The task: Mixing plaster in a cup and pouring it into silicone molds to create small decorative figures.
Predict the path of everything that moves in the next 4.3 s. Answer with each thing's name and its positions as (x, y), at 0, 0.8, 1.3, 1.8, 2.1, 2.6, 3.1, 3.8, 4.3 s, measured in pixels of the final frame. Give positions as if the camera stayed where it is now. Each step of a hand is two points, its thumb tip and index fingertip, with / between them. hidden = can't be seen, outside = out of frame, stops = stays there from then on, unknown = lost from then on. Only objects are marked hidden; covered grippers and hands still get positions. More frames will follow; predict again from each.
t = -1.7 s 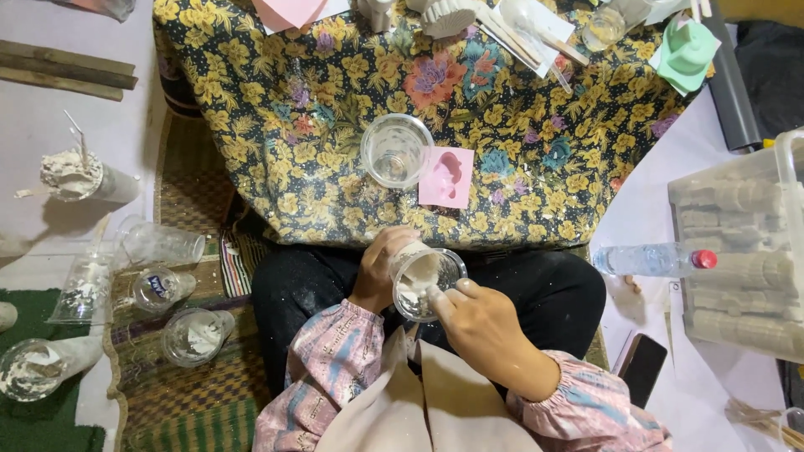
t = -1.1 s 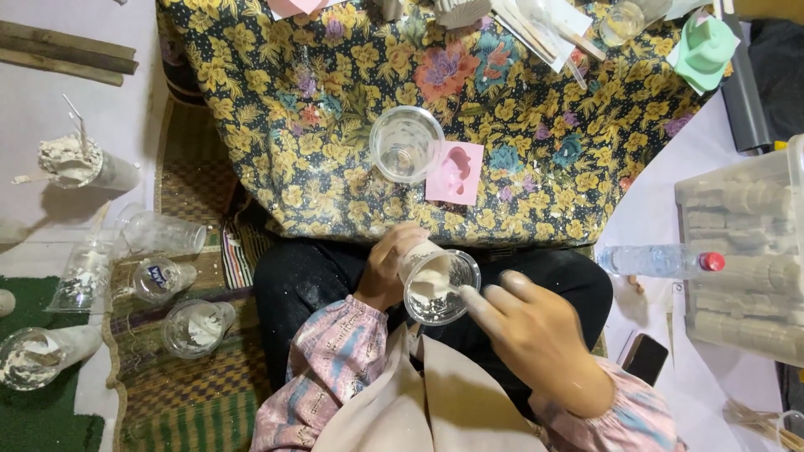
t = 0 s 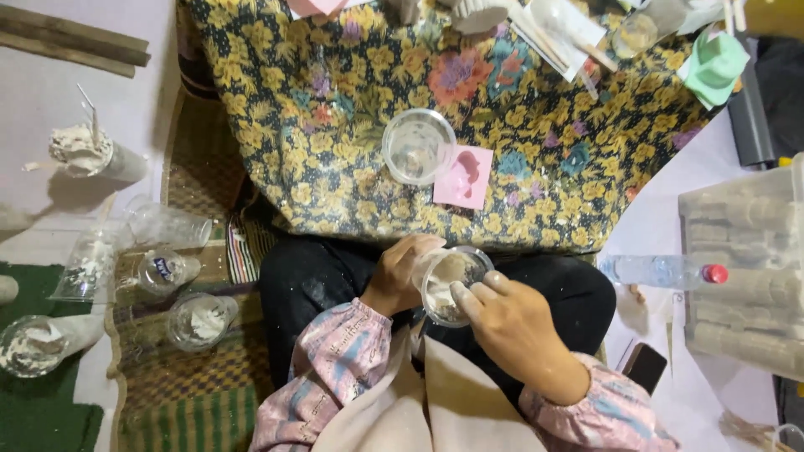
clear plastic cup of plaster mix: (452, 282) (446, 306) (436, 275) (430, 228) (408, 198) stops
plaster-coated plastic spoon: (443, 294) (445, 310) (443, 280) (461, 234) (447, 202) (425, 208) (403, 214) (390, 206) (385, 184)
wooden stirring stick: (539, 41) (539, 41) (539, 41) (539, 41) (539, 41) (539, 41) (537, 8) (536, 6) (512, 107)
left hand: (442, 260)/(439, 242) (444, 281)/(443, 255) (439, 261)/(435, 232) (446, 234)/(422, 198) (445, 223)/(384, 186) (456, 213)/(449, 190) (430, 206)/(422, 198) (414, 196)/(407, 189) (391, 169)/(388, 176)
right hand: (470, 301)/(456, 282) (479, 323)/(460, 290) (469, 285)/(450, 287) (501, 241)/(505, 248) (469, 199)/(471, 211) (460, 201)/(466, 209) (573, 34)/(570, 35) (561, 32)/(560, 39) (557, 126)/(536, 129)

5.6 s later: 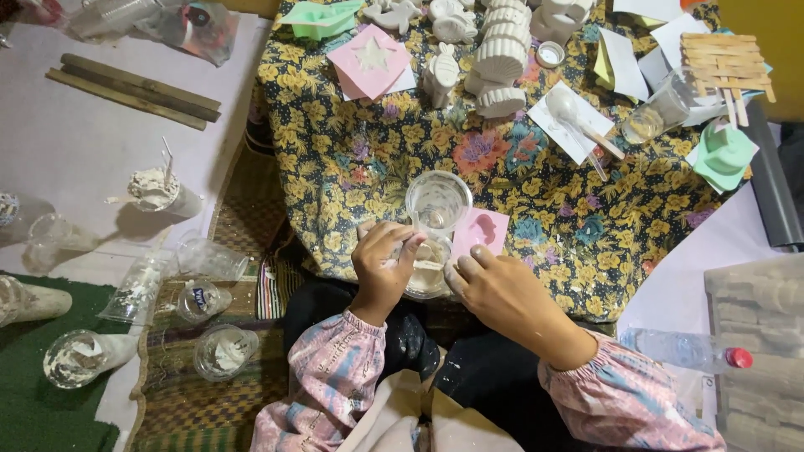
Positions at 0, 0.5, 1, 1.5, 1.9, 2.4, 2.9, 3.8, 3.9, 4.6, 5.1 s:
plaster-coated plastic spoon: (408, 251) (413, 252) (414, 255) (411, 255) (407, 244) (408, 242) (412, 248) (538, 218) (540, 216) (476, 183) (446, 200)
wooden stirring stick: (431, 265) (433, 252) (448, 254) (441, 262) (437, 260) (431, 258) (437, 259) (619, 258) (621, 260) (619, 264) (568, 267)
wooden stirring stick: hidden hidden hidden hidden hidden hidden hidden (609, 260) (610, 262) (610, 266) (559, 271)
left hand: (427, 232)/(421, 236) (422, 249)/(417, 252) (410, 246)/(408, 251) (400, 237)/(405, 241) (413, 232)/(415, 236) (416, 230)/(412, 235) (420, 236)/(417, 240) (540, 256)/(550, 250) (544, 254)/(552, 250) (492, 185)/(493, 191) (468, 178)/(422, 134)
right hand: (462, 279)/(458, 267) (484, 268)/(471, 259) (493, 262)/(478, 252) (485, 265)/(463, 258) (471, 279)/(469, 267) (463, 276)/(462, 262) (483, 275)/(472, 268) (629, 289)/(620, 277) (627, 291)/(622, 279) (623, 291)/(616, 283) (592, 299)/(577, 281)

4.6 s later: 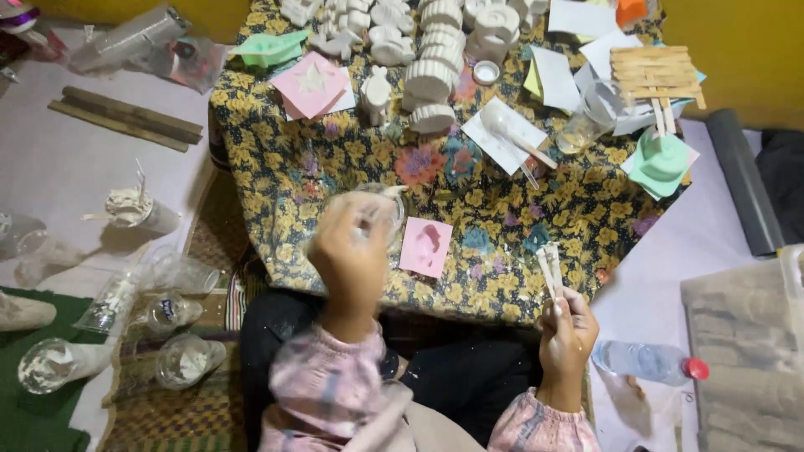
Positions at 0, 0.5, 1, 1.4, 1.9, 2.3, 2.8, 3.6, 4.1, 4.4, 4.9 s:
clear plastic cup of plaster mix: (354, 280) (354, 280) (372, 288) (394, 302) (397, 306) (396, 306) (394, 304) (395, 305) (400, 305) (399, 302) (389, 300)
plaster-coated plastic spoon: (383, 201) (372, 217) (364, 229) stops
wooden stirring stick: (554, 272) (500, 277) (370, 282) (372, 305) (379, 304) hidden hidden hidden hidden hidden (380, 304)
wooden stirring stick: (546, 275) (492, 281) hidden hidden hidden hidden hidden hidden hidden hidden hidden
left hand: (390, 201)/(386, 207) (369, 197)/(336, 159) (400, 294)/(359, 263) (399, 298)/(377, 276) (398, 295)/(381, 278) (396, 293)/(381, 278) (395, 292)/(383, 277) (388, 287)/(381, 278) (380, 286)/(385, 275) (379, 284)/(384, 275) (378, 286)/(375, 274)
right hand: (559, 299)/(553, 291) (523, 308)/(510, 290) (403, 305)/(396, 282) (383, 315)/(390, 316) (389, 312)/(394, 316) (394, 302)/(394, 301) (403, 304)/(400, 300) (388, 304)/(392, 314) (406, 298)/(404, 303) (396, 306)/(398, 307) (397, 305)/(391, 300)

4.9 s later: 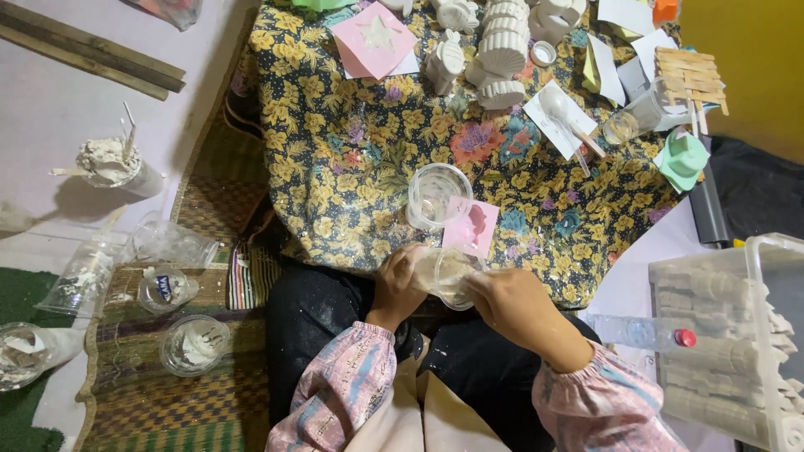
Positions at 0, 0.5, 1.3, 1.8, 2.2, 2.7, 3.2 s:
clear plastic cup of plaster mix: (447, 275) (450, 273) (437, 267) (443, 268) (420, 260) (427, 256) (437, 259)
wooden stirring stick: (452, 279) (458, 274) (566, 113) (568, 109) (579, 148) (443, 270) (459, 292)
wooden stirring stick: hidden hidden (558, 117) (552, 122) (562, 134) stops
left hand: (430, 260)/(430, 247) (434, 261)/(426, 246) (434, 260)/(413, 242) (433, 255)/(421, 241) (424, 252)/(402, 240) (446, 262)/(412, 233) (448, 256)/(419, 232)
right hand: (475, 281)/(463, 276) (483, 275)/(475, 284) (592, 129)/(581, 134) (591, 124)/(586, 130) (599, 159)/(585, 170) (479, 294)/(466, 277) (492, 333)/(475, 319)

